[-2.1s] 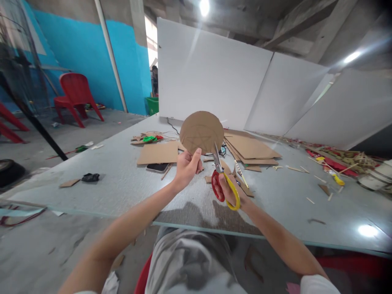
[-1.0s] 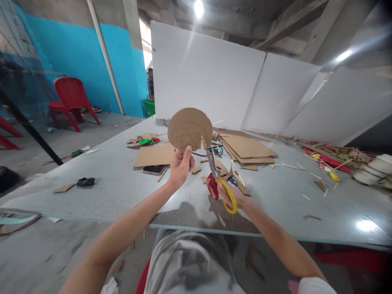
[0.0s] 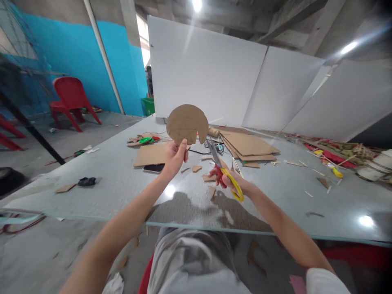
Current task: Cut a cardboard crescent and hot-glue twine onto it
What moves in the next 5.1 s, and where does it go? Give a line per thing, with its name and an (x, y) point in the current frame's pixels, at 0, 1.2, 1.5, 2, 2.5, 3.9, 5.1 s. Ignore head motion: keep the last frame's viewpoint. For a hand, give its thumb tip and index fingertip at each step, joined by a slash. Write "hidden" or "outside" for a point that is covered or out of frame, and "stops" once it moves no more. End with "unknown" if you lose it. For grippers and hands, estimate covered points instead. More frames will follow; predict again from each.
cardboard disc cut into a crescent: (187, 123) (197, 128) (198, 128) (198, 134) (202, 144) (201, 157) (201, 165)
red and yellow scissors: (223, 171) (219, 164) (219, 169) (273, 187) (257, 187) stops
blue utility knife: hidden hidden hidden (228, 173) (228, 173) (227, 159) (216, 163)
curved cardboard strip: (209, 178) (209, 178) (209, 178) (209, 178) (228, 181) (235, 197) hidden
left hand: (188, 138)/(186, 153) (197, 147)/(195, 164) (195, 143)/(192, 160) (195, 144)/(193, 146) (197, 148)/(194, 149) (192, 156)/(192, 156) (197, 164)/(195, 164)
right hand: (217, 179)/(214, 177) (220, 163)/(210, 172) (220, 171)/(210, 179) (267, 188)/(276, 192) (257, 189)/(258, 183) (224, 162)/(223, 158) (220, 172)/(212, 159)

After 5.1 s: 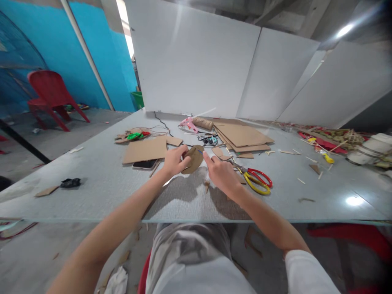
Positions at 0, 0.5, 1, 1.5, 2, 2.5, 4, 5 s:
left hand: (189, 157)/(187, 158) (192, 153)/(189, 158) (193, 152)/(189, 158) (193, 154)/(190, 159) stops
right hand: (213, 164)/(205, 152) (212, 167)/(200, 154) (214, 168)/(203, 155) (213, 166)/(202, 154) (215, 170)/(206, 157) (213, 167)/(205, 156) (212, 167)/(205, 158) (210, 167)/(204, 160)

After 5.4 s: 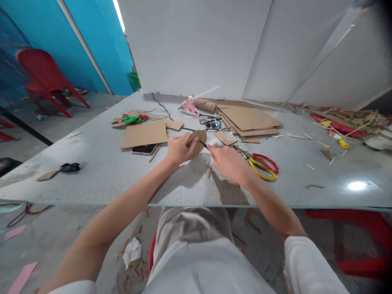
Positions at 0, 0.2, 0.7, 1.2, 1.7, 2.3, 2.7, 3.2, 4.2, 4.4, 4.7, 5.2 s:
cardboard disc cut into a crescent: (198, 140) (199, 141) (197, 140) (197, 141) (196, 135) (196, 134) (197, 135) (197, 136) (194, 129) (204, 125) (226, 111) (210, 128)
blue utility knife: (205, 146) (205, 148) (205, 148) (205, 150) (207, 142) (203, 144) (204, 144) (203, 145) (223, 130) (221, 129) (243, 119) (227, 127)
rounded cardboard offcut: hidden hidden hidden hidden hidden hidden hidden hidden (186, 139) (193, 139) (176, 129) (180, 141)
left hand: (197, 139)/(188, 146) (197, 140)/(189, 147) (194, 138)/(186, 145) (195, 140)/(186, 148) (188, 135)/(182, 141) (194, 140)/(190, 144) (195, 141)/(191, 144) (196, 139)/(191, 143) (189, 138)/(188, 131) (198, 139)/(194, 133) (184, 131)/(180, 130) (176, 120)/(178, 122)
right hand: (216, 154)/(208, 146) (212, 153)/(206, 150) (213, 155)/(204, 148) (210, 154)/(201, 150) (210, 149)/(206, 141) (212, 157)/(204, 143) (213, 153)/(206, 145) (208, 149)/(201, 147) (210, 139)/(214, 135) (208, 135)/(210, 138) (223, 125)/(221, 128) (214, 138)/(218, 139)

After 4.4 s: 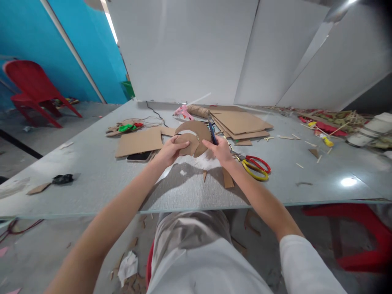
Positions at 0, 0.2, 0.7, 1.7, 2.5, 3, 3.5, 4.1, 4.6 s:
cardboard disc cut into a crescent: (197, 131) (217, 117) (203, 134) (190, 134) (133, 105) (165, 114) (172, 113) (173, 82) (171, 85)
red and yellow scissors: (252, 166) (252, 166) (252, 166) (252, 166) (252, 166) (250, 167) (272, 142) (214, 127) (201, 147)
blue utility knife: (213, 134) (232, 124) (217, 130) (211, 126) (191, 155) stops
rounded cardboard offcut: (187, 145) (171, 136) (174, 147) stops
left hand: (192, 144)/(188, 139) (179, 137)/(174, 136) (170, 127)/(172, 129) (182, 133)/(180, 141) (152, 123)/(148, 134) (159, 121)/(161, 131) (167, 125)/(167, 131) (165, 87)/(169, 104) (158, 95)/(167, 105)
right hand: (202, 140)/(203, 142) (215, 130)/(214, 133) (207, 142)/(211, 144) (216, 134)/(213, 132) (240, 156)/(239, 154) (258, 171)/(261, 169) (266, 156)/(270, 150) (220, 139)/(213, 138) (213, 164)/(202, 160)

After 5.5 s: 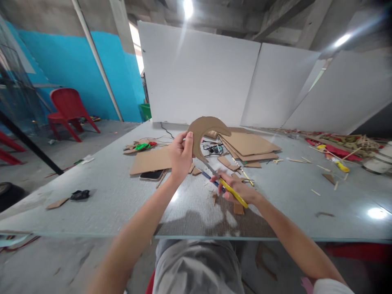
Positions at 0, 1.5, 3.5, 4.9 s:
cardboard disc cut into a crescent: (200, 126) (202, 125) (203, 127) (207, 131)
right hand: (218, 195)/(213, 184) (225, 190)/(210, 187) (222, 189)/(212, 190) (219, 184)/(213, 190)

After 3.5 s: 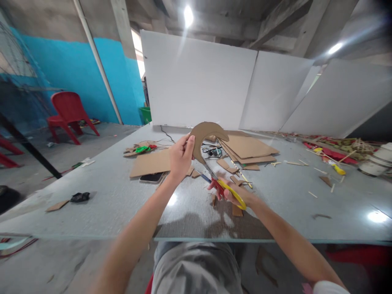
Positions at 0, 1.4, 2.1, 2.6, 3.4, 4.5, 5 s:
left hand: (195, 135)/(197, 141) (197, 139)/(199, 146) (197, 140)/(199, 145) (195, 140)/(198, 145) (198, 142)/(199, 148) (196, 145)/(199, 150) (188, 136)/(191, 145)
right hand: (220, 190)/(210, 192) (218, 186)/(212, 192) (212, 187)/(220, 194) (213, 184)/(220, 197) (212, 184)/(220, 193) (212, 184)/(212, 194) (217, 184)/(212, 190)

